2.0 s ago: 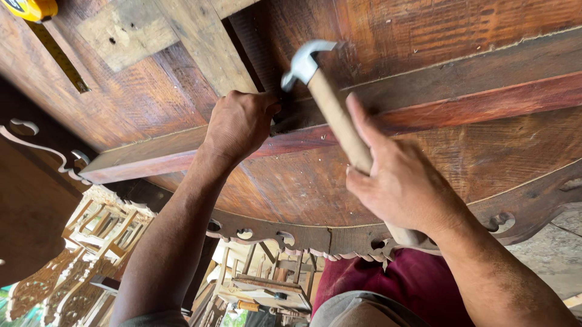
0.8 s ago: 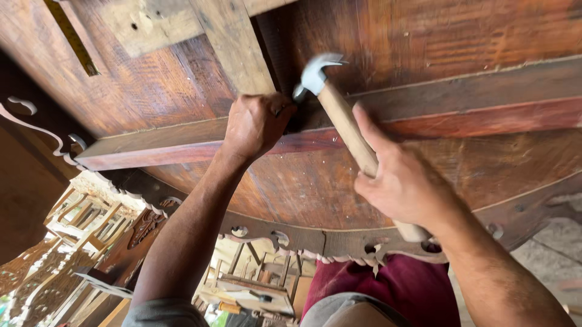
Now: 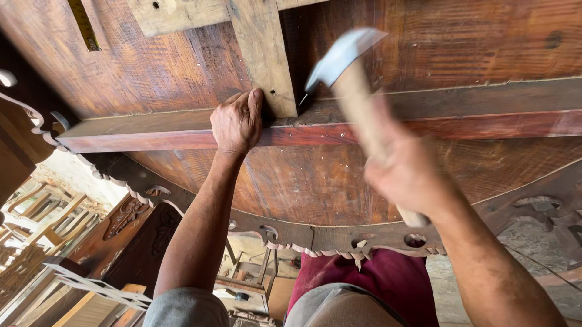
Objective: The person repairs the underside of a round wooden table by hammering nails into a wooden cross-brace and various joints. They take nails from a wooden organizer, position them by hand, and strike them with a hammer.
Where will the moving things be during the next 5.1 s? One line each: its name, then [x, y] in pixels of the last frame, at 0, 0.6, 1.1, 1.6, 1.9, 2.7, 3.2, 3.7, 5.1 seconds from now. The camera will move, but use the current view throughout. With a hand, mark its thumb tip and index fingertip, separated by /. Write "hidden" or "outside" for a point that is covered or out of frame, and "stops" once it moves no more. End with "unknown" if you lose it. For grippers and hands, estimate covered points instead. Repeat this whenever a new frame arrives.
claw hammer with wooden handle: [366, 123] [456, 69] [360, 145] [431, 64] [361, 150] [387, 103] [352, 154] [367, 125] [359, 203]
left hand: [256, 89]/[253, 107] [258, 91]/[255, 106] [255, 90]/[254, 102] [256, 87]/[253, 104] [254, 92]/[253, 105] [253, 90]/[251, 108] [256, 90]/[254, 106] [253, 93]/[253, 107] [238, 98]/[240, 107]
right hand: [363, 162]/[376, 85] [430, 107]/[500, 30] [372, 167]/[388, 86] [395, 130]/[445, 35] [355, 180]/[369, 116] [374, 147]/[413, 65] [349, 176]/[370, 102] [353, 172]/[369, 94] [370, 231]/[363, 193]

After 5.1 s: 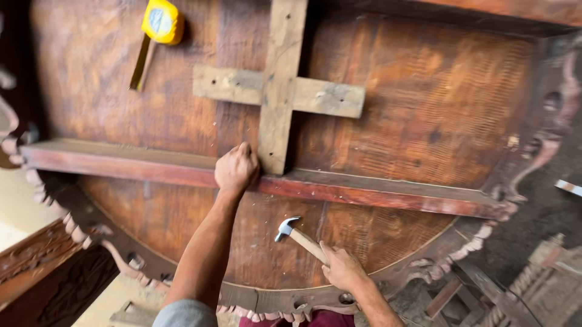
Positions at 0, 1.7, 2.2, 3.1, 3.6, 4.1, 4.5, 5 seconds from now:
claw hammer with wooden handle: [316, 249] [322, 228] [322, 228] [388, 186] [419, 159] [426, 172] [427, 182] [430, 167]
dark metal nail punch: hidden hidden [329, 212] [308, 152] stops
left hand: [252, 149]/[248, 156] [251, 154]/[247, 148] [301, 215]/[310, 192] [306, 160]/[301, 153] [308, 160]/[302, 154] [305, 163]/[300, 157] stops
right hand: [326, 268]/[321, 239] [470, 20]/[467, 17] [338, 215]/[333, 208] [371, 205]/[380, 188] [400, 168]/[409, 156] [396, 179]/[408, 149] [397, 171]/[404, 152] [410, 162]/[413, 158]

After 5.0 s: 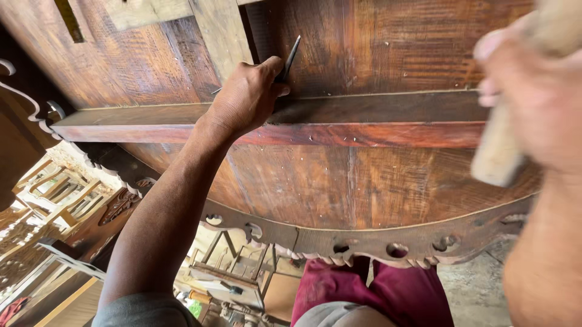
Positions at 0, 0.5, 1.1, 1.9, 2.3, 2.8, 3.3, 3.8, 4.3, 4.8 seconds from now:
claw hammer with wooden handle: [541, 59] [434, 61] [437, 65] [396, 93] [455, 56] [482, 68] [405, 119] [445, 85] [385, 93] [379, 73]
dark metal nail punch: [286, 70] [289, 73] [283, 72] [285, 74] [285, 80] [261, 71] [283, 86] [280, 70] [281, 70] [273, 70]
left hand: [286, 84]/[273, 83] [287, 90]/[276, 83] [282, 86]/[273, 78] [283, 84]/[277, 76] [283, 90]/[279, 80] [258, 89]/[264, 71] [291, 93]/[284, 90] [281, 82]/[273, 80] [281, 84]/[273, 78] [280, 83]/[271, 73]
right hand: [484, 55]/[500, 39] [405, 101]/[430, 16] [412, 113]/[457, 16] [397, 116]/[412, 33] [414, 103]/[429, 21] [438, 116]/[480, 3] [394, 156]/[417, 66] [417, 123]/[452, 27] [389, 118]/[401, 37] [376, 110]/[388, 11]

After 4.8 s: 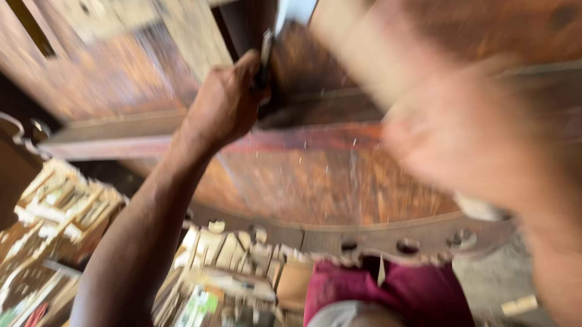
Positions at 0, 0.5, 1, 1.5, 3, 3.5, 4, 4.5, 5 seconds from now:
claw hammer with wooden handle: [382, 73] [371, 98] [477, 55] [524, 35] [463, 75] [369, 210] [350, 187] [359, 176] [354, 172]
dark metal nail punch: [263, 71] [273, 72] [276, 75] [277, 72] [281, 74] [232, 161] [262, 162] stops
left hand: [271, 84]/[260, 74] [272, 85]/[260, 82] [272, 81]/[262, 82] [272, 80]/[264, 81] [276, 93]/[268, 81] [237, 173]/[233, 169] [221, 146]/[193, 120] [244, 138]/[229, 106] [238, 141]/[225, 113]
right hand: [379, 114]/outside [394, 151]/[395, 64] [446, 101]/outside [435, 71]/[455, 6] [407, 103]/outside [386, 241]/[375, 177] [352, 199]/[356, 178] [355, 186]/[367, 179] [349, 185]/[362, 176]

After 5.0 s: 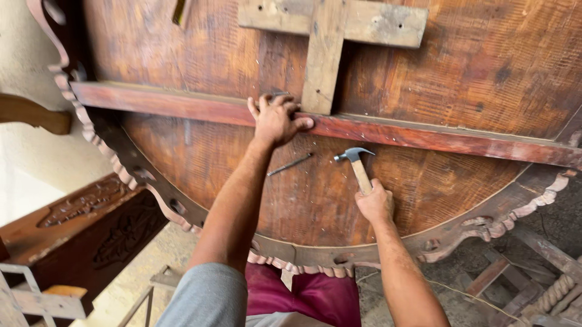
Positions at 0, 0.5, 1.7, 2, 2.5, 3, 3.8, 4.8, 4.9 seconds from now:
claw hammer with wooden handle: [364, 182] [364, 179] [342, 206] [341, 142] [333, 98] [335, 89] [389, 185] [320, 135] [323, 131]
small steel nail: hidden hidden [288, 87] hidden hidden hidden [264, 126] [293, 102] [296, 105]
left hand: [313, 124]/[298, 108] [280, 107]/[281, 100] [293, 93]/[299, 92] [295, 97]/[296, 89] [298, 101]/[297, 88] [285, 79]/[290, 80] [267, 129]/[268, 128] [291, 104]/[291, 102] [295, 107]/[294, 104]
right hand: [360, 191]/[369, 186] [361, 187]/[367, 183] [326, 205]/[336, 202] [320, 154]/[338, 149] [329, 119]/[344, 90] [334, 111]/[343, 79] [390, 209]/[399, 176] [310, 155]/[328, 129] [311, 153]/[330, 126]

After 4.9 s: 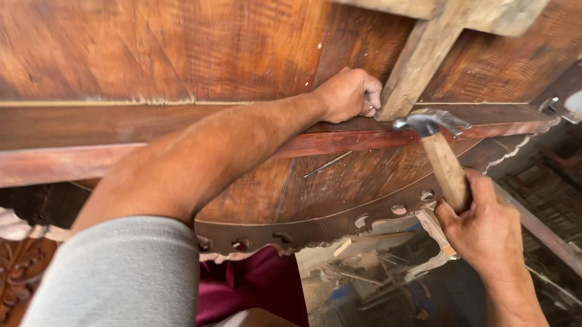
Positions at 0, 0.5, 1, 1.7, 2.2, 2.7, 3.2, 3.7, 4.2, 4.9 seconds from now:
claw hammer with wooden handle: [452, 177] [454, 147] [451, 131] [456, 130] [475, 101] [448, 103] [442, 114] [459, 83] [448, 112] [443, 122]
left hand: [372, 112]/[372, 108] [377, 114]/[375, 108] [376, 114]/[376, 110] [377, 112]/[379, 111] [379, 110]/[377, 110] [368, 107]/[371, 108] [352, 107]/[377, 108] [342, 116]/[376, 107] [349, 132]/[376, 108] [336, 147]/[372, 108]
right hand: [441, 204]/[464, 173] [453, 177]/[467, 120] [456, 165]/[467, 96] [471, 160]/[476, 90] [479, 142]/[475, 111] [464, 135]/[448, 71] [458, 141]/[442, 79] [473, 124]/[463, 72] [477, 143]/[459, 85] [469, 155]/[458, 93]

